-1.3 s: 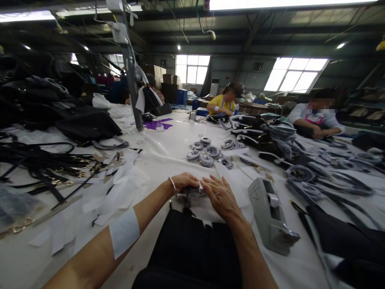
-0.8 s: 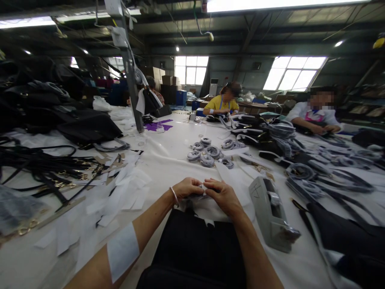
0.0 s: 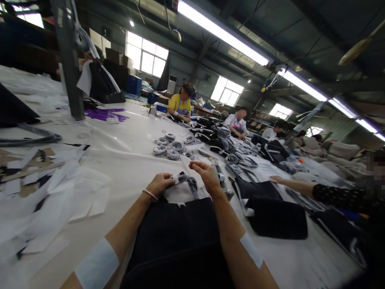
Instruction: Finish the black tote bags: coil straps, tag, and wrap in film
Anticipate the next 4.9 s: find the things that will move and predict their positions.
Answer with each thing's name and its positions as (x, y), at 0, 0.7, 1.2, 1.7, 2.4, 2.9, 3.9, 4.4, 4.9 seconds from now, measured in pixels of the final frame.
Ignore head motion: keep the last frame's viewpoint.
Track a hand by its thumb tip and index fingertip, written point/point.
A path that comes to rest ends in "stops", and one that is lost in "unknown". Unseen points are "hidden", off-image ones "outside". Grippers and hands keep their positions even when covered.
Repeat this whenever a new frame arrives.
black tote bag with wrapped handles: (177, 245) (183, 245) (185, 245) (182, 245) (177, 243) (174, 244) (182, 270) (165, 260) (153, 257)
coiled strap in film: (181, 178) (181, 176) (182, 175) (181, 175) (179, 174) (179, 175) (171, 170) (166, 167) (166, 167)
piece of clear tape: hidden hidden (234, 195) (190, 179) (176, 178) hidden hidden hidden hidden
left hand: (176, 181)/(176, 179) (177, 179)/(177, 178) (178, 179)/(177, 178) (176, 179)/(177, 177) (177, 179)/(177, 177) (176, 172)/(176, 176) (192, 193)/(194, 189) (167, 234)/(164, 233) (207, 213)/(203, 214)
right hand: (192, 163)/(190, 162) (227, 184)/(227, 189) (233, 195)/(234, 200) (194, 178)/(195, 181) (177, 177)/(181, 183) (180, 179)/(188, 185) (250, 262)/(239, 249) (212, 224)/(214, 236) (206, 230)/(207, 240)

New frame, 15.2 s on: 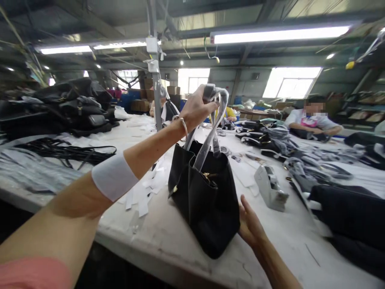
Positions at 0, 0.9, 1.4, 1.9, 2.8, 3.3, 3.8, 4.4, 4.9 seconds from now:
black tote bag with gold clasp: (205, 197) (217, 189) (211, 195) (212, 200) (208, 206) (212, 211) (215, 215) (216, 210) (218, 217)
left hand: (217, 107)/(218, 97) (201, 195)/(194, 193) (204, 196)/(203, 184) (203, 188)/(202, 195) (202, 232)/(199, 206) (200, 200)/(197, 185) (193, 198)/(201, 194) (135, 195)/(131, 203) (152, 186)/(151, 189)
right hand: (243, 196)/(227, 196) (230, 189)/(225, 191) unknown

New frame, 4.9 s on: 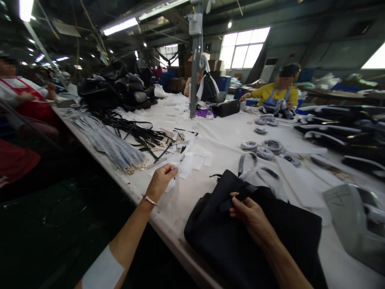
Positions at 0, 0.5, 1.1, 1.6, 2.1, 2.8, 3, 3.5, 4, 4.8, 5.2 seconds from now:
black tote bag with gold clasp: (256, 237) (255, 239) (253, 239) (254, 241) (254, 240) (255, 241) (257, 241) (256, 245) stops
white paper sleeve: (171, 180) (219, 238) (221, 245) (220, 245) (221, 245) (219, 249) (219, 249) (217, 256) (223, 241) stops
left hand: (179, 171)/(177, 173) (240, 214)/(233, 217) (234, 227)/(235, 231) (232, 227)/(235, 231) (232, 228)/(235, 232) (236, 232)/(233, 236) (238, 232)/(236, 233) (235, 228)/(228, 222) (232, 235)/(233, 244) (238, 236)/(239, 238) (236, 229)/(234, 237)
right hand: (232, 199)/(232, 196) (272, 201)/(265, 193) (261, 210)/(257, 203) (264, 211)/(259, 205) (259, 212)/(255, 207) (250, 212)/(245, 209) (244, 212)/(241, 210) (238, 214)/(237, 218) (244, 211)/(242, 215) (250, 211)/(245, 215) (253, 211)/(249, 214)

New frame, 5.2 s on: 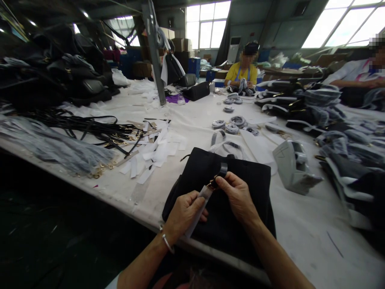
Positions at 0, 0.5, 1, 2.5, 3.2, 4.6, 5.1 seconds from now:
black tote bag with gold clasp: (223, 203) (223, 204) (223, 203) (222, 203) (223, 201) (216, 203) (214, 189)
white paper sleeve: (198, 210) (200, 209) (200, 207) (200, 209) (211, 187) hidden hidden
left hand: (206, 197)/(206, 205) (208, 199)/(212, 197) (210, 193)/(212, 196) (217, 181)/(213, 187) (216, 166)/(218, 172) (212, 153)/(203, 149) (216, 150)/(213, 149)
right hand: (217, 178)/(216, 182) (215, 180)/(215, 181) (212, 181)/(213, 184) (220, 171)/(218, 178) (209, 212)/(197, 210) (242, 135)/(241, 142) (217, 154)/(219, 156)

